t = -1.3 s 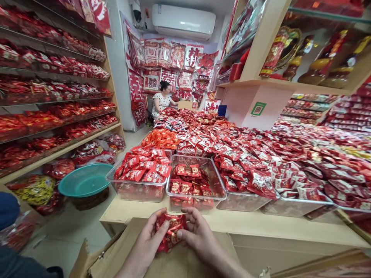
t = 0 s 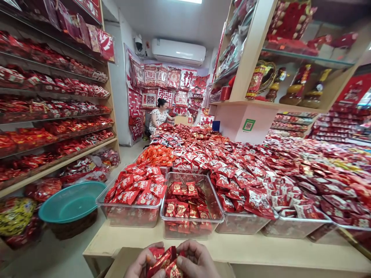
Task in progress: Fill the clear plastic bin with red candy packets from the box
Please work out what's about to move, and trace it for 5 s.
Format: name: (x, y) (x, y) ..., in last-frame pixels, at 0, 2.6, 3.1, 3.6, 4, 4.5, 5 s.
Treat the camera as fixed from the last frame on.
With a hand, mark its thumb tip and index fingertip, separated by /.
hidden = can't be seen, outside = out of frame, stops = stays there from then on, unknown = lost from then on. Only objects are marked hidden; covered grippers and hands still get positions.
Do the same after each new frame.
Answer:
red and gold candy packet: (174, 270) (173, 267) (176, 260) (180, 254) (179, 268) (194, 222) (195, 210)

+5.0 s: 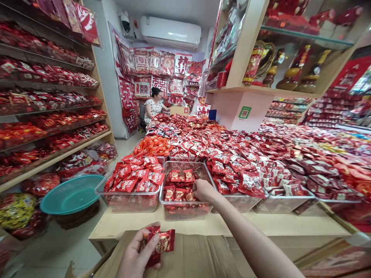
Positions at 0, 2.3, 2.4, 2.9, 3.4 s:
red and gold candy packet: (162, 242) (156, 233) (160, 225) (179, 216) (177, 230)
left hand: (160, 233)/(152, 242) (154, 225)/(152, 215) (156, 220)/(157, 210) (171, 218)/(170, 206) (171, 226)/(172, 215)
right hand: (197, 194)/(194, 193) (192, 194)/(192, 199) (187, 214)/(185, 216) (186, 227)/(182, 225) (183, 236)/(184, 218)

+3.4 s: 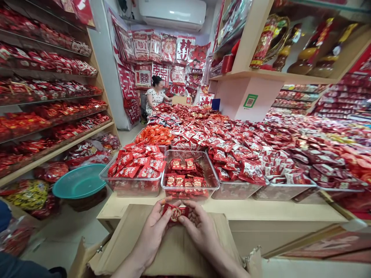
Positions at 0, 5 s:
left hand: (171, 208)/(172, 199) (169, 267)/(168, 254)
right hand: (183, 218)/(184, 202) (199, 273)/(192, 239)

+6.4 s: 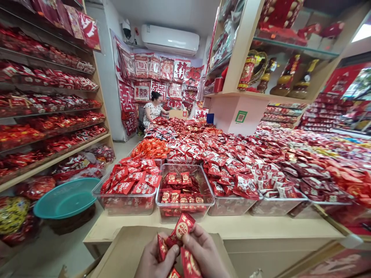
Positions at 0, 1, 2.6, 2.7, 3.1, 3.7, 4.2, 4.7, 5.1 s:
small bunch of red candy packets: (185, 239) (172, 179) (169, 178) (176, 179) stops
red and gold candy packet: (162, 248) (145, 235) hidden (157, 234) (169, 223) (165, 230) stops
red and gold candy packet: (173, 274) (154, 256) hidden hidden (163, 267) (160, 267) stops
left hand: (180, 244)/(177, 253) (156, 227)/(160, 223) unknown
right hand: (184, 238)/(180, 231) (176, 178)/(177, 180) (172, 179)/(168, 177) (164, 206)/(163, 204) (175, 219)/(177, 219) (180, 235)/(171, 238) (170, 233)/(174, 227) (173, 228)/(175, 219) (176, 223)/(178, 216)

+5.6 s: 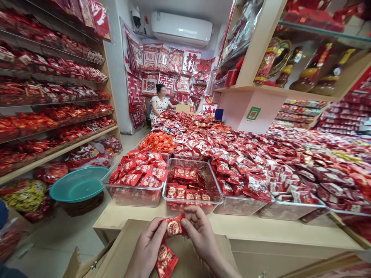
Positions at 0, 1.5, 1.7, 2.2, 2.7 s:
red and gold candy packet: (174, 226) (197, 177) (196, 176) (201, 174) (201, 174)
red and gold candy packet: (166, 261) (166, 259) (166, 258) (170, 250) (172, 243)
right hand: (184, 219)/(185, 213) (194, 175)/(199, 172) (193, 178)/(197, 175) (185, 202)/(181, 193) (172, 248)/(172, 242)

